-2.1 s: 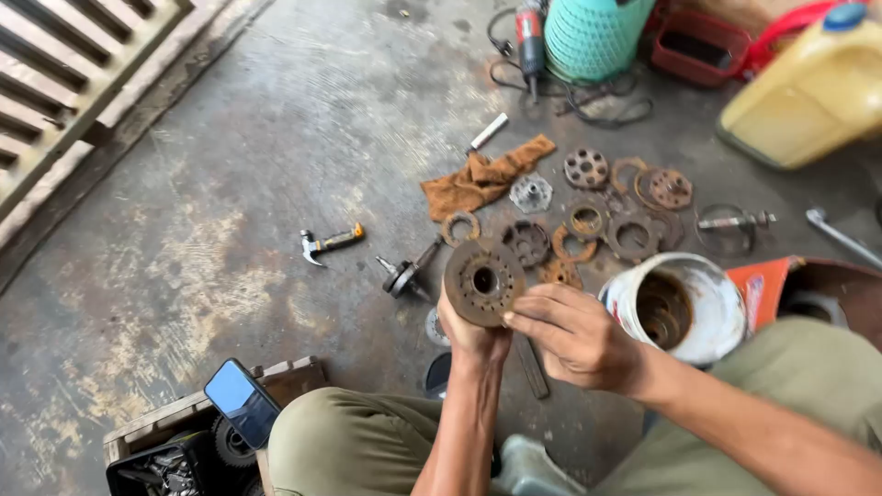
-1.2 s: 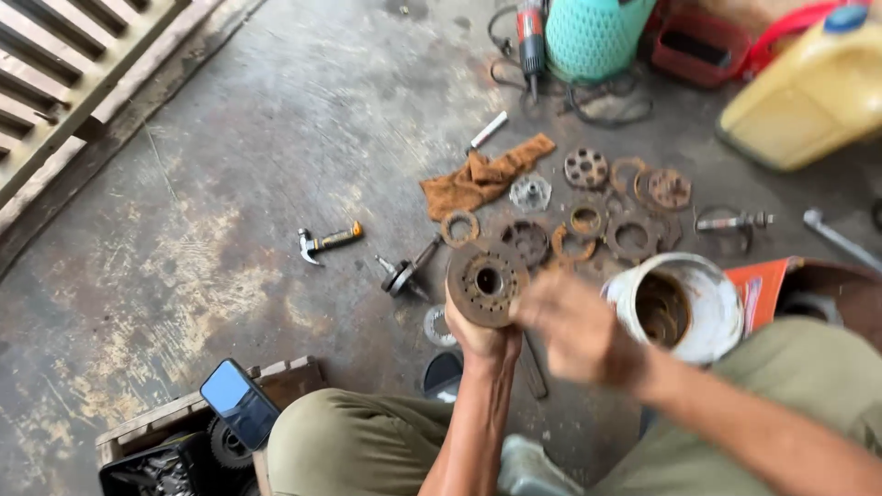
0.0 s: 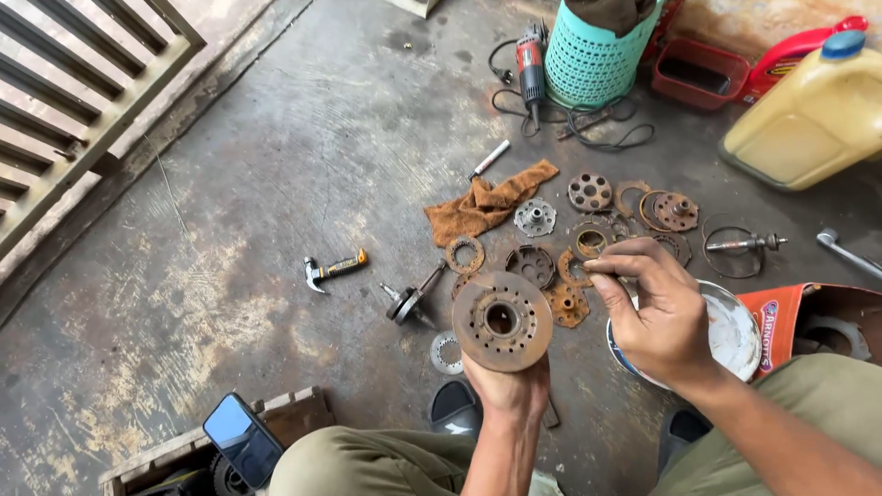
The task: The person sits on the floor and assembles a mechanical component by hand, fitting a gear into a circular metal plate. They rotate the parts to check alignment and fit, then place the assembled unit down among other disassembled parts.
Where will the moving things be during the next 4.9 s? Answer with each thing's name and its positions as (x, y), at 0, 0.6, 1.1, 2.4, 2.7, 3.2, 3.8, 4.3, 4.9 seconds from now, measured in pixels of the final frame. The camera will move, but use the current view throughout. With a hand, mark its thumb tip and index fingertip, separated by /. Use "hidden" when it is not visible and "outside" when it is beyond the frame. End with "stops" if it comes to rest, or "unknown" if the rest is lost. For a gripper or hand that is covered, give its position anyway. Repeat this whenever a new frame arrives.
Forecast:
small brown piece of sandpaper: (587, 270) (599, 297) (565, 304) hidden hidden hidden hidden hidden hidden
left hand: (473, 322)/(496, 333) (453, 315)/(477, 325) (454, 313)/(479, 323) (448, 314)/(476, 313) (446, 315)/(473, 312) (444, 313)/(472, 305) (442, 312)/(469, 301) stops
right hand: (595, 274)/(590, 269) (589, 304)/(547, 280) (574, 306)/(565, 299) (568, 333)/(533, 328) (554, 367)/(529, 352) (539, 383)/(516, 361) (541, 378)/(509, 368) (564, 329)/(529, 327) (565, 339)/(531, 335)

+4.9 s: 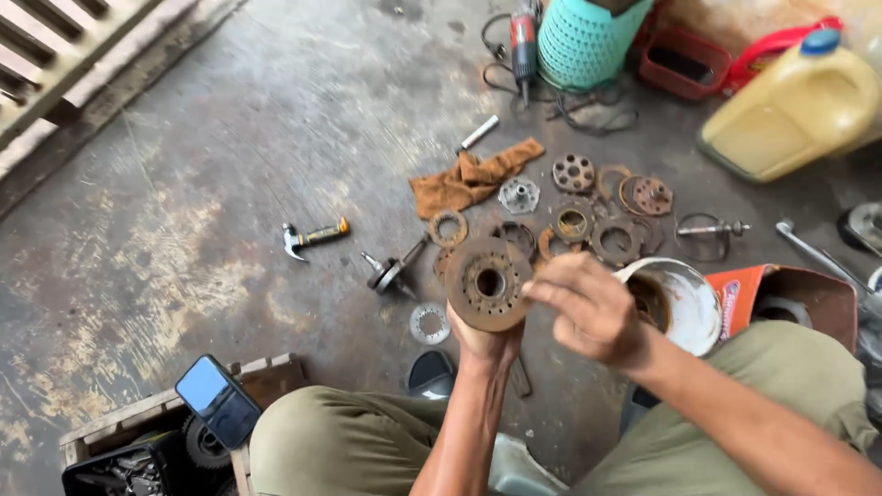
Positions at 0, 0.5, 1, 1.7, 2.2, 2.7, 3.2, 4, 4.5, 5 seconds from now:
rusty round perforated clutch plate: (489, 284) (491, 283) (494, 283) (497, 280) (501, 288) (492, 282) (520, 287) (509, 273) (501, 279) (500, 281)
small brown piece of sandpaper: hidden hidden hidden hidden hidden hidden (635, 215) (577, 265) hidden hidden
left hand: (441, 272)/(470, 257) (438, 267)/(467, 248) (438, 269)/(468, 246) (436, 262)/(468, 236) (442, 269)/(474, 241) (440, 261)/(474, 232) (468, 282)/(503, 249) (472, 269)/(507, 247) (462, 271)/(499, 248) (459, 269)/(496, 245)
right hand: (558, 296)/(526, 290) (553, 319)/(519, 315) (568, 279)/(533, 277) (546, 325)/(510, 321) (568, 281)/(541, 280) (547, 319)/(517, 313) (640, 215)/(636, 217) (588, 271)/(584, 265) (559, 300)/(538, 302) (537, 333)/(515, 325)

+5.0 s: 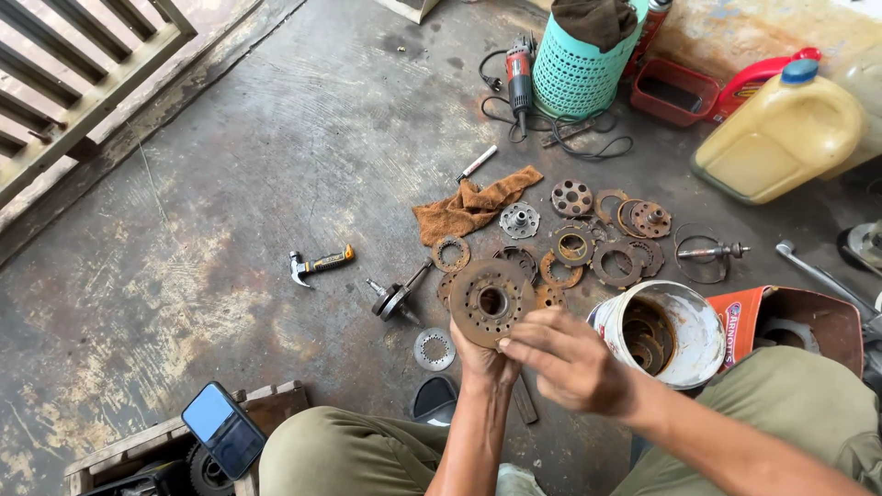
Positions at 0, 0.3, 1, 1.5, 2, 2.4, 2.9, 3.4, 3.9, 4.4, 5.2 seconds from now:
rusty round perforated clutch plate: (492, 303) (495, 307) (492, 298) (499, 308) (495, 308) (492, 304) (496, 309) (491, 302) (500, 305) (505, 303) (513, 302)
small brown piece of sandpaper: hidden hidden hidden hidden hidden hidden hidden hidden (598, 239) (582, 249) hidden
left hand: (451, 293)/(487, 267) (452, 295)/(488, 270) (447, 286)/(486, 260) (449, 294)/(491, 267) (443, 290)/(487, 263) (438, 288)/(483, 260) (436, 293)/(484, 265) (435, 285)/(484, 258) (444, 297)/(493, 266) (451, 297)/(499, 267) (462, 284)/(487, 278)
right hand: (528, 352)/(506, 344) (563, 312)/(536, 299) (541, 335)/(508, 334) (566, 298)/(535, 302) (553, 326)/(523, 329) (553, 321)/(520, 319) (563, 285)/(537, 289) (550, 324)/(518, 325) (612, 234)/(599, 243) (591, 251)/(587, 249) (574, 297)/(545, 305)

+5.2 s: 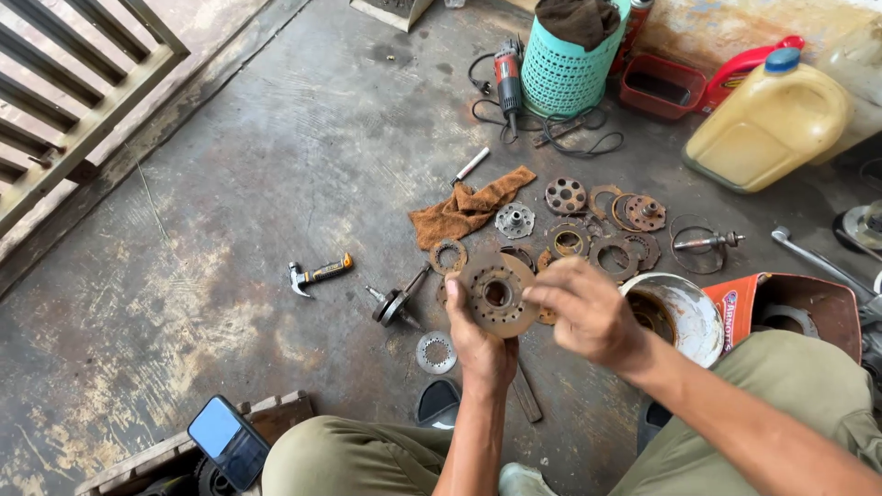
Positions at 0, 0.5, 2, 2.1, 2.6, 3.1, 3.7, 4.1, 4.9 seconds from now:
rusty round perforated clutch plate: (498, 295) (490, 293) (481, 295) (479, 291) (482, 294) (484, 293) (478, 287) (476, 292) (485, 289)
left hand: (447, 280)/(472, 273) (441, 285)/(465, 275) (429, 293)/(456, 281) (430, 291)/(455, 278) (427, 294)/(454, 271) (434, 294)/(455, 267) (427, 286)/(454, 275) (423, 285)/(449, 270) (435, 300)/(468, 265)
right hand: (556, 286)/(528, 296) (554, 313)/(517, 316) (554, 289)/(521, 291) (528, 325)/(504, 318) (547, 295)/(521, 290) (529, 333)/(499, 337) (536, 328)/(513, 306) (550, 317)/(511, 308) (610, 220)/(610, 206)

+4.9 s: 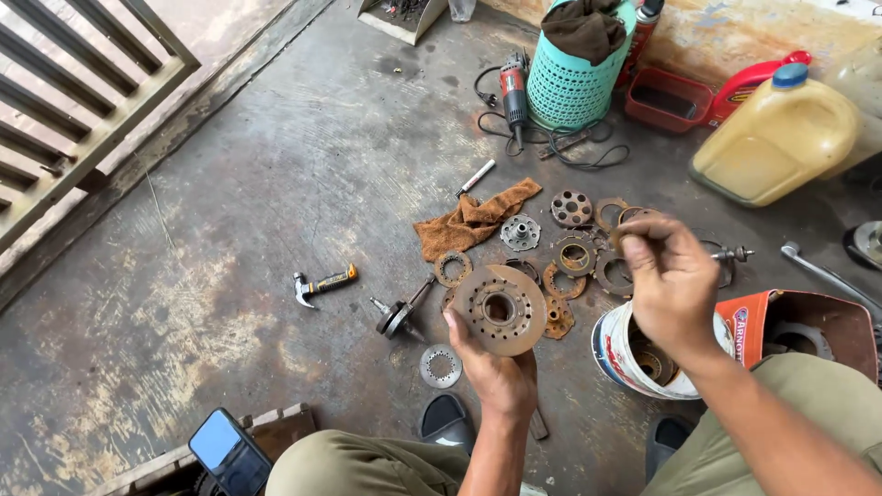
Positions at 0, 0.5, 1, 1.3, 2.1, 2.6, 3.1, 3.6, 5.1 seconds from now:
rusty round perforated clutch plate: (499, 310) (507, 314) (517, 312) (527, 318) (528, 317) (523, 316) (526, 309) (508, 303) (490, 303)
small brown piece of sandpaper: (617, 240) (578, 276) (566, 281) (559, 291) (561, 282) (539, 290) (560, 280) (558, 291) hidden
left hand: (449, 319)/(482, 285) (452, 319)/(482, 291) (461, 308)/(495, 290) (473, 304)/(513, 282) (477, 305)/(506, 286) (471, 301)/(502, 283) (475, 295)/(501, 276) (454, 302)/(481, 267) (430, 290)/(480, 257)
right hand: (626, 246)/(626, 233) (585, 289)/(580, 272) (581, 288)/(576, 271) (563, 305)/(566, 291) (574, 288)/(563, 280) (551, 309)/(543, 298) (574, 301)/(564, 276) (563, 308)/(554, 287) (539, 328)/(521, 326)

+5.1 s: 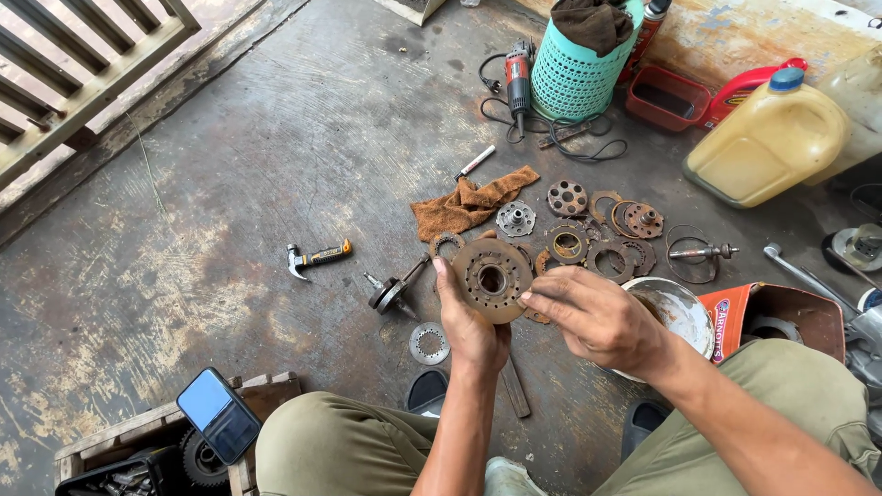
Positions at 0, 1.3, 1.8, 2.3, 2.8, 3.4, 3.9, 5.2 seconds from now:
left hand: (431, 265)/(482, 235) (446, 265)/(487, 242) (443, 268)/(484, 242) (445, 278)/(485, 243) (444, 274)/(486, 245) (445, 272)/(488, 249) (447, 277)/(483, 257) (439, 273)/(475, 248)
right hand: (541, 304)/(524, 302) (556, 298)/(533, 288) (538, 322)/(516, 312) (559, 315)/(534, 286) (543, 330)/(519, 327) (561, 320)/(537, 306) (545, 325)/(521, 322) (560, 314)/(542, 298)

